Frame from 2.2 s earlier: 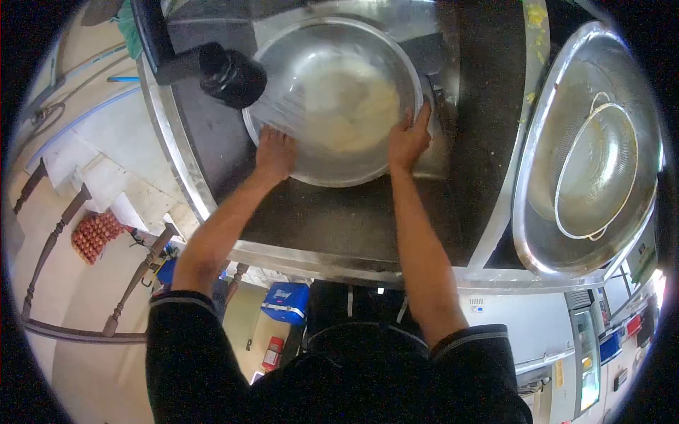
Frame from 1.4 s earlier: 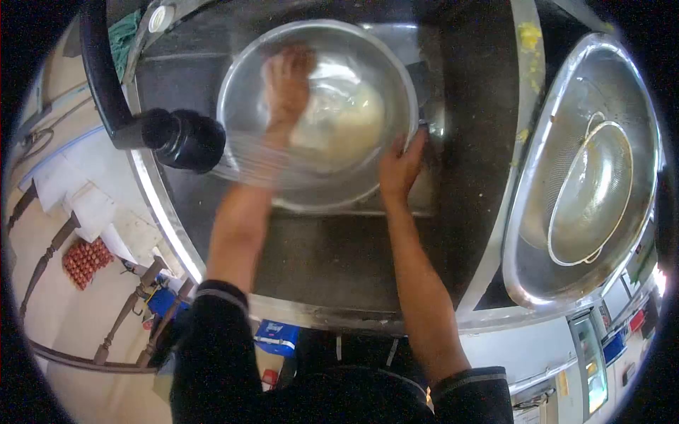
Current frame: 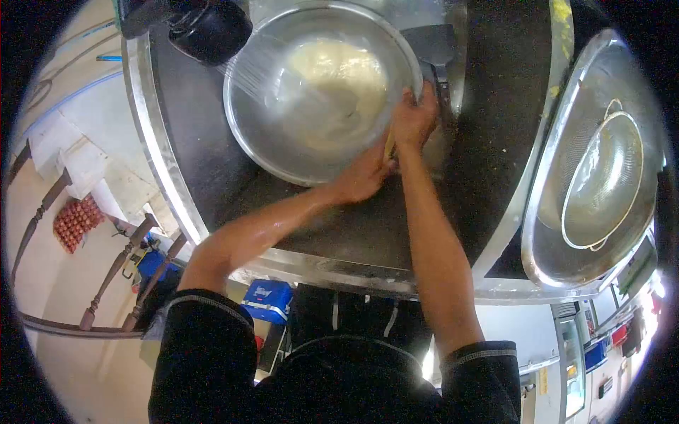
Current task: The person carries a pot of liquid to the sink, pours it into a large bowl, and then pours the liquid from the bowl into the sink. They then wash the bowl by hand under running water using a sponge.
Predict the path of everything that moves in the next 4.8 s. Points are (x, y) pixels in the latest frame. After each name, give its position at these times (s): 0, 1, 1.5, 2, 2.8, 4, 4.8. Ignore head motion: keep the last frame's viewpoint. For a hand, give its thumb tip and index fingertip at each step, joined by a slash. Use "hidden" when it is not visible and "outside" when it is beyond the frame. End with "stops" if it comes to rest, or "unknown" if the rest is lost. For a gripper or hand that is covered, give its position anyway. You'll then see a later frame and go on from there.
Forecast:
large steel mixing bowl: (323, 93) (362, 65) (352, 90) (348, 104) (353, 118) (356, 111) (355, 105)
yellow sponge: (389, 143) (307, 107) (320, 7) (341, 7) (371, 9) hidden (285, 32)
left hand: (390, 160)/(393, 138) (265, 74)/(247, 59) (278, 101)/(259, 83) (281, 98)/(267, 77) (294, 78)/(285, 68) (298, 69)/(295, 69) (295, 68)/(291, 66)
right hand: (409, 90)/(425, 80) (298, 105)/(298, 89) (312, 40)/(318, 11) (286, 23)/(284, 19) (321, 33)/(319, 13) (318, 41)/(306, 13) (306, 47)/(289, 27)

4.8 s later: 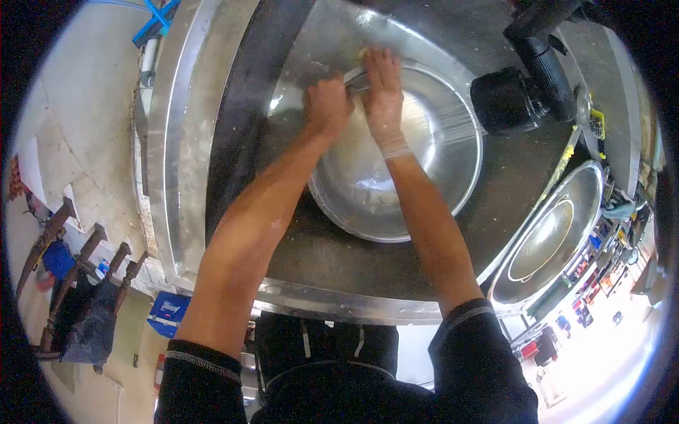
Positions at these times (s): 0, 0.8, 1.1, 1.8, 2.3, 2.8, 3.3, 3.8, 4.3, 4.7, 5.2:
large steel mixing bowl: (395, 154) (382, 156) (379, 148) (386, 149) (391, 154) (380, 153) (382, 155) (389, 162) (377, 167) (394, 151) (397, 152)
yellow sponge: (367, 55) (381, 56) (437, 74) (458, 84) (454, 84) (425, 70) (394, 58) (429, 67) (365, 61) (368, 71) hidden
left hand: (349, 93)/(341, 87) (332, 99)/(326, 89) (359, 79)/(358, 69) (366, 86)/(362, 76) (364, 88)/(360, 79) (323, 95)/(321, 87) (344, 89)/(338, 73) (331, 104)/(326, 86) (332, 97)/(327, 73) (359, 86)/(354, 77) (353, 97)/(352, 77)
right hand: (376, 80)/(378, 54) (376, 77)/(381, 56) (415, 82)/(427, 69) (426, 89)/(441, 72) (432, 91)/(447, 75) (384, 81)/(390, 59) (371, 80)/(375, 57) (398, 76)/(412, 59) (375, 83)/(380, 60) (366, 88)/(378, 77) (321, 148)/(330, 142)

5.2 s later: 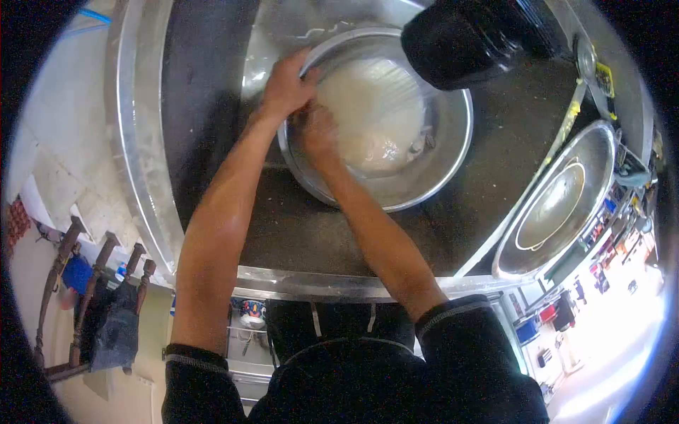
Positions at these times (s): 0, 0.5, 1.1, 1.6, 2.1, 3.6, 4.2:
large steel mixing bowl: (376, 120) (375, 120) (377, 116) (383, 99) (379, 109) (391, 92) (395, 104)
yellow sponge: hidden hidden (403, 59) (321, 142) (280, 114) hidden (330, 30)
left hand: (319, 69)/(315, 47) (313, 72)/(309, 47) (311, 70)/(304, 50) (306, 60)/(289, 43) (306, 54)/(298, 43) (295, 60)/(287, 40) (306, 82)/(293, 60)
right hand: (302, 124)/(311, 117) (380, 99)/(389, 99) (393, 89)/(397, 84) (319, 151)/(328, 144) (287, 104)/(293, 92) (306, 71)/(301, 66) (332, 36)/(330, 37)

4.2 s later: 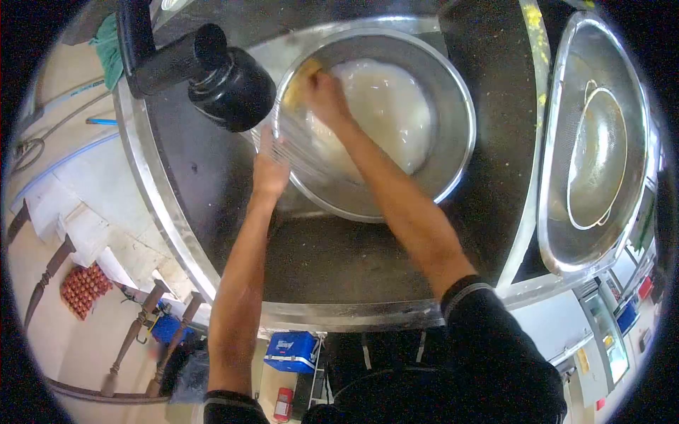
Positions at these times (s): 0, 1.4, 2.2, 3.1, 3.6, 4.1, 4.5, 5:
large steel mixing bowl: (375, 124) (385, 117) (368, 120) (360, 132) (360, 135) (357, 138) (362, 136) (369, 129)
yellow sponge: (301, 83) outside stops
yellow and black scrub brush: hidden hidden hidden (358, 186) (349, 183) (355, 195) (354, 193) (334, 127)
left hand: (286, 140)/(273, 125) (283, 92)/(299, 92) (284, 151)/(283, 153) (276, 143)/(283, 150) (276, 141)/(284, 149) (277, 137)/(281, 141) (277, 135)/(282, 140) (286, 124)/(276, 122)
right hand: (293, 91)/(297, 91) (365, 70)/(361, 62) unknown

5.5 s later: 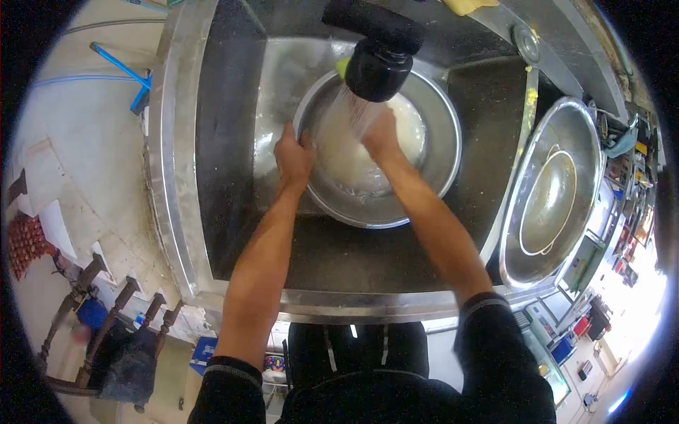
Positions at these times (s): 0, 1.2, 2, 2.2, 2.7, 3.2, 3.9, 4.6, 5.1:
large steel mixing bowl: (378, 146) (374, 157) (359, 149) (359, 150) (361, 149) (362, 154) (363, 155) (393, 264) (447, 238)
yellow and black scrub brush: (345, 70) (370, 103) (540, 65) (553, 44) (547, 50) stops
left hand: (306, 132)/(294, 125) (304, 171)/(285, 158) (286, 172)/(261, 143) (290, 170)/(262, 143) (293, 172)/(262, 140) (304, 170)/(262, 135) (292, 166)/(269, 137) (329, 251)/(332, 237) (339, 232)/(336, 212)
right hand: (367, 99)/(366, 99) (390, 122)/(390, 110) (567, 86)/(568, 70) (574, 79)/(582, 70) (411, 182)/(438, 182) outside (418, 200)/(423, 200) (418, 367)/(462, 333) (528, 341)/(523, 336)

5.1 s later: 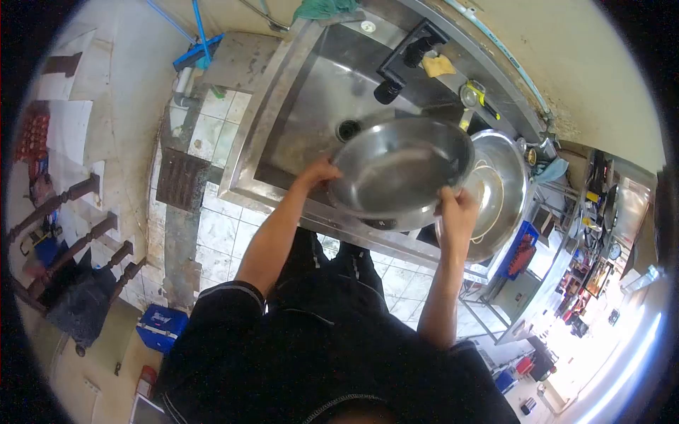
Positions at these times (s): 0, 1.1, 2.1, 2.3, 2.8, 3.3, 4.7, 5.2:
large steel mixing bowl: (401, 167) (384, 162) (366, 147) (365, 148) (364, 147) (362, 145) (368, 132) (386, 140)
left hand: (339, 174)/(337, 166) (384, 145)/(381, 139) (367, 139)/(360, 131) (368, 139)/(361, 131) (366, 138)/(358, 128) (367, 98)/(368, 101) (345, 83)/(343, 82) (372, 98)/(371, 84)
right hand: (438, 188)/(438, 195) (415, 69)/(420, 65) (430, 84)/(434, 73) (425, 64)/(427, 57) (422, 75)/(422, 71) (403, 140)/(393, 138) (416, 147)/(402, 150) (418, 106)/(409, 117)

